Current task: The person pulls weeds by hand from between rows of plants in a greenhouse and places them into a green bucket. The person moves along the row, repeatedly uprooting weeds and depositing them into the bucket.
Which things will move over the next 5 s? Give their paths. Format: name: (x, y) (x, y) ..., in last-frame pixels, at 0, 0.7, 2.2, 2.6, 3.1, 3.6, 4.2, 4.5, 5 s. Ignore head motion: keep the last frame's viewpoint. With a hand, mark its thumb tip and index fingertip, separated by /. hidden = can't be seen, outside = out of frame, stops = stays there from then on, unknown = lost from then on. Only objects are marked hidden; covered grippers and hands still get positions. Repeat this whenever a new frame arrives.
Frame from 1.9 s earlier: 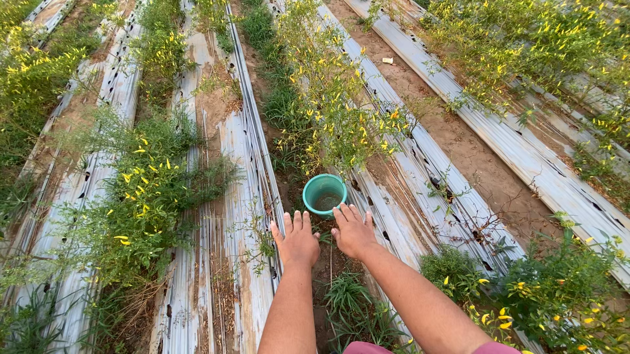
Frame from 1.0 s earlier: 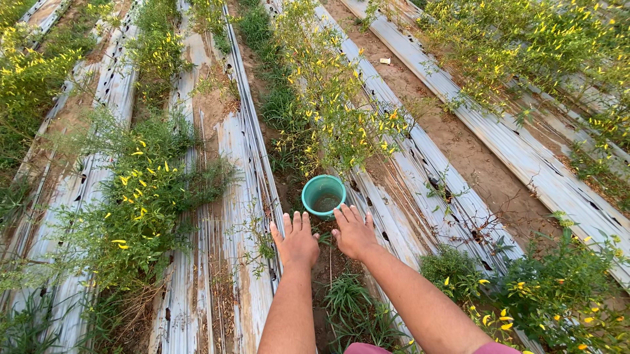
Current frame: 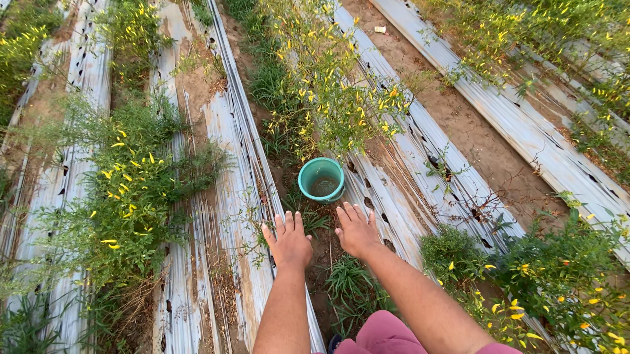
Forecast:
left hand: (307, 236)/(294, 212) (317, 231)/(302, 209) (315, 264)/(310, 257) (313, 262)/(312, 258) (316, 265)/(312, 265) (329, 273)/(327, 274) (311, 257)/(312, 261) (312, 253)/(312, 258) (317, 257)/(316, 258)
right hand: (338, 231)/(340, 208) (346, 222)/(344, 201) (329, 252)/(326, 242) (325, 258)/(321, 249) (325, 261)/(319, 253) (315, 259)/(310, 252) (322, 259)/(322, 260) (320, 265)/(319, 264) (326, 255)/(326, 255)

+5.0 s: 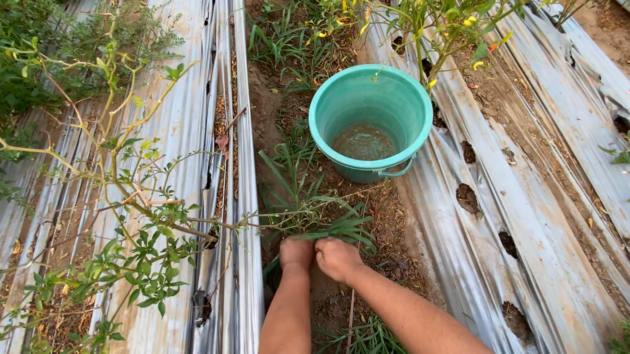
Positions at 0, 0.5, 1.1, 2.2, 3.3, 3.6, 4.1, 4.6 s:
thin tuft of grass blades: (340, 228) (338, 232) (334, 224) (327, 222) (332, 217) (339, 208) (398, 120) (344, 140)
left hand: (304, 246)/(302, 245) (303, 249)/(303, 251) (286, 255)/(286, 239) (274, 255)/(280, 231) (276, 254)/(281, 230) (282, 249)/(287, 227) (297, 239)/(297, 236) (281, 244)/(291, 221)
right hand: (319, 253)/(319, 251) (317, 249)/(316, 249) (307, 242)/(306, 244) (303, 245)/(302, 238) (307, 232)/(308, 232) (330, 214)/(332, 212) (420, 89)/(415, 92) (340, 171)/(342, 159)

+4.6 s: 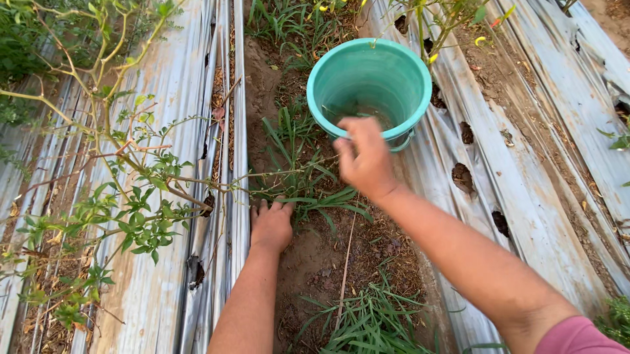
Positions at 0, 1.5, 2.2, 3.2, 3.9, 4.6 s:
leafy green grass clump: (297, 175) (312, 194) (312, 185) (324, 209) (330, 194) (332, 214)
left hand: (280, 219)/(292, 197) (281, 228)/(289, 207) (280, 228)/(287, 205) (284, 228)/(293, 207) (283, 233)/(289, 220) (282, 232)/(290, 214)
right hand: (342, 143)/(345, 130) (300, 217)/(306, 222) (306, 218)/(304, 212) (302, 217)/(297, 220) (307, 221)/(306, 215) (297, 212)/(302, 215)

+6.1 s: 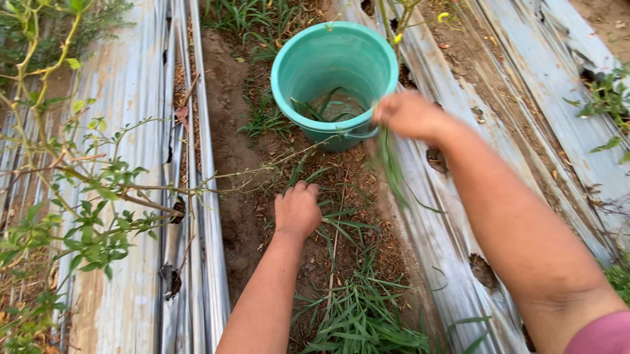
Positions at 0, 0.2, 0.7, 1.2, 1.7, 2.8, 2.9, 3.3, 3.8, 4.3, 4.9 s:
leafy green grass clump: (390, 157) (394, 39) (331, 108) stops
long-bladed grass bunch: (340, 218) (340, 218) (340, 218) (340, 218) (321, 209) (324, 203) (324, 208) (294, 229) (342, 215) (329, 216) (317, 221)
left hand: (306, 204)/(313, 190) (308, 203)/(317, 187) (263, 219)/(267, 211) (257, 233)/(260, 214) (260, 233)/(264, 212) (258, 233)/(266, 212) (261, 231)/(267, 213) (263, 230)/(268, 212) (262, 234)/(268, 214) (262, 236)/(269, 218) (259, 237)/(269, 217)
right hand: (379, 118)/(378, 119) outside/(433, 6) (297, 172)/(299, 168) (294, 210)/(283, 195) (288, 214)/(288, 209) (286, 214)/(287, 206) (284, 215)/(287, 210) (279, 207)/(285, 213) (291, 208)/(292, 195) (290, 208)/(294, 207) (296, 206)/(300, 208)

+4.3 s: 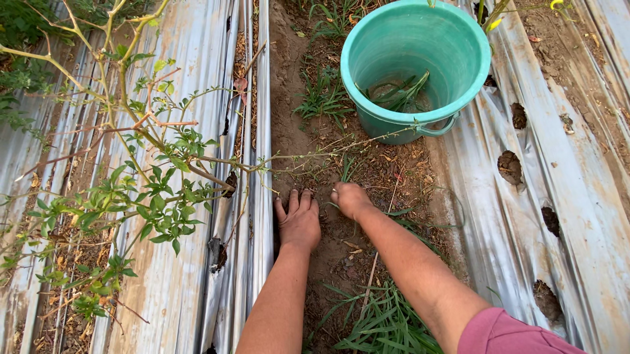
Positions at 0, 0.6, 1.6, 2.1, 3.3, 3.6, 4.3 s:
long-bladed grass bunch: (379, 208) (364, 212) (536, 8) (397, 84) hidden hidden hidden
left hand: (306, 219)/(313, 202) (303, 220)/(313, 200) (345, 191)/(356, 167) (339, 194)/(352, 170) (351, 205)/(358, 173) (363, 223)/(371, 199) (362, 269)/(367, 236)
right hand: (333, 194)/(338, 194) (340, 193)/(344, 196) (500, 16)/(505, 18) (407, 112)/(413, 93) (394, 190)/(423, 147) (401, 218)/(434, 183) (401, 279)/(405, 253)

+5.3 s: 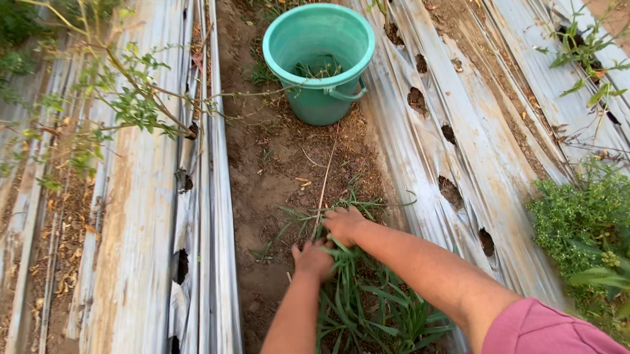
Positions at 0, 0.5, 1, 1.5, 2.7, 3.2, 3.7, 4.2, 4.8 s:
small grass weed with roots: (295, 220) (299, 225) (307, 223) (281, 235) (301, 158) (306, 36) (310, 60) stops
left hand: (330, 265)/(330, 243) (323, 223)/(325, 215) (315, 213)/(307, 211) (316, 215)/(312, 219) (309, 155)/(305, 161) (301, 49)/(284, 24) (290, 203)/(295, 200) (300, 218)/(304, 204) (298, 220)/(302, 202)
right hand: (329, 240)/(323, 221) (334, 246)/(336, 236) (337, 235)/(340, 228) (336, 236)/(336, 227) (338, 206)/(338, 194) (349, 190)/(352, 179) (349, 199)/(351, 196) (341, 206)/(340, 198) (327, 200)/(335, 204)

